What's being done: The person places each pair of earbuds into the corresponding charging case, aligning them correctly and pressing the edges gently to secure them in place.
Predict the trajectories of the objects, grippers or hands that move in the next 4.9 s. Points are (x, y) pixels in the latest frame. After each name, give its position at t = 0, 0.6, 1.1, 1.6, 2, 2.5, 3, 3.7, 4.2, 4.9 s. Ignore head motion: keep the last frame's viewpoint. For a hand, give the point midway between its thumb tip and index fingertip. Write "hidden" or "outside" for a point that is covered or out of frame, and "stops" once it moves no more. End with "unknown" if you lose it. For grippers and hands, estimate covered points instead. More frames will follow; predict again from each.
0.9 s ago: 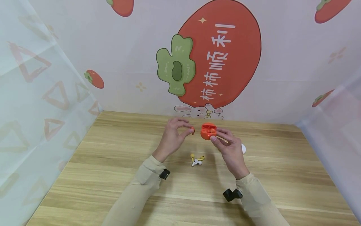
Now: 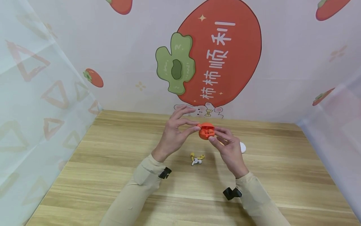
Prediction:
left hand: (199, 127) (202, 128) (203, 131) (201, 131) (198, 126) (197, 123) (200, 127) (200, 130) (201, 131) (205, 135)

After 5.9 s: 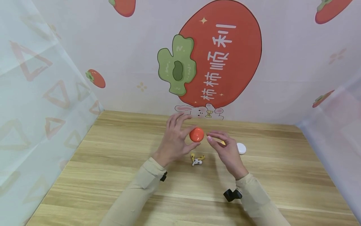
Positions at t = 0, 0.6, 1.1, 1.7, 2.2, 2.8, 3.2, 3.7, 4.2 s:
red earbud charging case: (197, 135) (173, 134) (160, 136) (157, 137) stops
left hand: (198, 136) (175, 136) (161, 138) (157, 139) (157, 138) (166, 125) (175, 123) (184, 128) (187, 130)
right hand: (208, 137) (213, 139) (215, 141) (217, 143) (218, 143) (223, 144) (226, 145) (226, 148) (225, 149)

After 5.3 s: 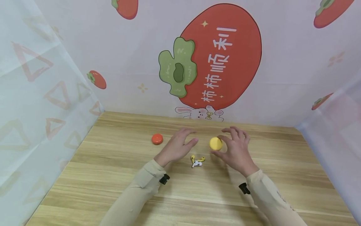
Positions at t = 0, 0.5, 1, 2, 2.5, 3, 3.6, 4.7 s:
yellow earbud charging case: (216, 144) (209, 145) (207, 146) (203, 131) (204, 132) (203, 135) stops
left hand: (198, 136) (203, 141) (205, 146) (201, 131) (201, 132) stops
right hand: (216, 147) (209, 148) (206, 149) (209, 137) (206, 137) stops

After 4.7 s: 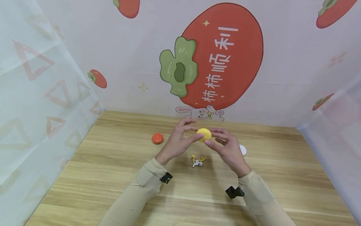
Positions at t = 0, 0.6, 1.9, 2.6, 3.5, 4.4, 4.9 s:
left hand: (203, 135) (203, 133) (199, 132) (194, 135) (202, 155) (205, 159) (207, 153)

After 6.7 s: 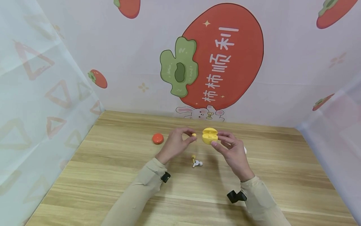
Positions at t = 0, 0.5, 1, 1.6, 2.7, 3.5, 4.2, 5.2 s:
yellow earbud: (194, 135) (194, 134) (194, 134) (195, 133) (201, 131) (205, 135) stops

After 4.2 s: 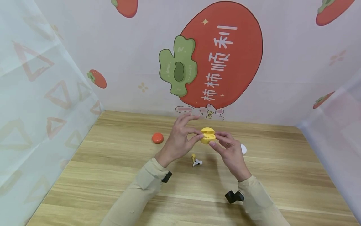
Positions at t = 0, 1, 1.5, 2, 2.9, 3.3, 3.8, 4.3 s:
left hand: (203, 136) (199, 133) (194, 138) (196, 150) (196, 162) (196, 163) (194, 161) (195, 155)

